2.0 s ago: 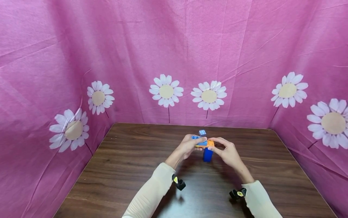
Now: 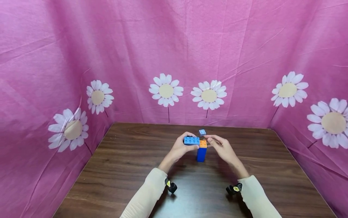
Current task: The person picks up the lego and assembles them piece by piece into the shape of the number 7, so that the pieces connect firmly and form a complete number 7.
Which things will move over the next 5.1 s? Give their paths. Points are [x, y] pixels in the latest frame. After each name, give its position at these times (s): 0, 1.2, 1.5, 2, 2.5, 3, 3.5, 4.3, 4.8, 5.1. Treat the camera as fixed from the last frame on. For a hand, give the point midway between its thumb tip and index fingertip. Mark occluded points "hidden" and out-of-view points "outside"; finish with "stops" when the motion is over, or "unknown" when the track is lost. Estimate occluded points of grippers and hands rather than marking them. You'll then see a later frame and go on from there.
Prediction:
small light blue lego brick: [202, 132] [202, 132] [202, 133] [202, 134] [202, 135] [202, 131] [204, 133] [201, 141] stops
right hand: [210, 139] [207, 131] [205, 135] [206, 136] [206, 135] [206, 132] [207, 134] [205, 143] stops

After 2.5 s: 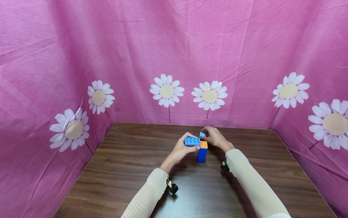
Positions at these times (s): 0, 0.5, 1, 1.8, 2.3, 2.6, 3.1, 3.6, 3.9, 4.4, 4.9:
small light blue lego brick: [202, 135] [203, 132] [205, 134] [202, 142] [201, 142] [201, 142] [201, 143] [202, 143] [202, 140] [200, 136] [197, 136]
left hand: [201, 144] [202, 144] [202, 144] [199, 144] [199, 144] [199, 144] [199, 143] [194, 143] [193, 139] [190, 134] [186, 137]
right hand: [207, 135] [206, 132] [208, 135] [205, 144] [205, 144] [205, 144] [205, 144] [205, 145] [207, 149] [206, 144] [203, 142]

